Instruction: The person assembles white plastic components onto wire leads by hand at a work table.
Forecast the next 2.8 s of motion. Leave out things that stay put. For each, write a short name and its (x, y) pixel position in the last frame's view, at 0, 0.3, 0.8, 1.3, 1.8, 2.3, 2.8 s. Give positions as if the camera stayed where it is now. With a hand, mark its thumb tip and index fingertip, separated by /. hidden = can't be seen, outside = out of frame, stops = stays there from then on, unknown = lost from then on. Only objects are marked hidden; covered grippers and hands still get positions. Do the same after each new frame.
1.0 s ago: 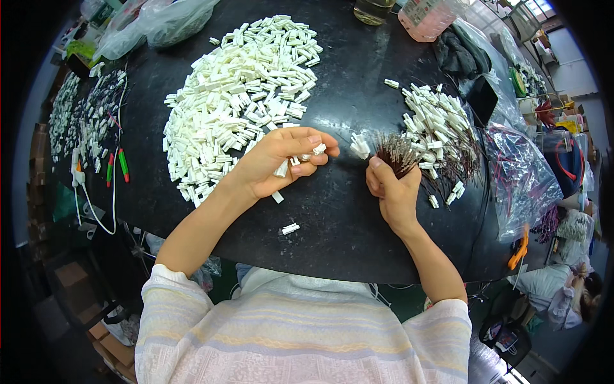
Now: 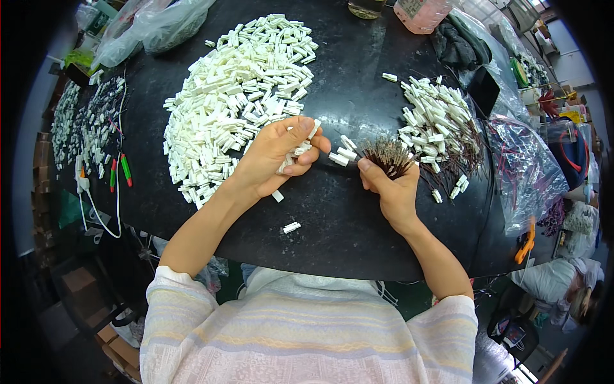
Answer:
left hand: (309, 119)/(320, 134) (312, 124)/(317, 136) (321, 136)/(325, 134) (333, 156)/(329, 153) (314, 127)/(332, 132) (308, 122)/(330, 138) (303, 126)/(325, 126)

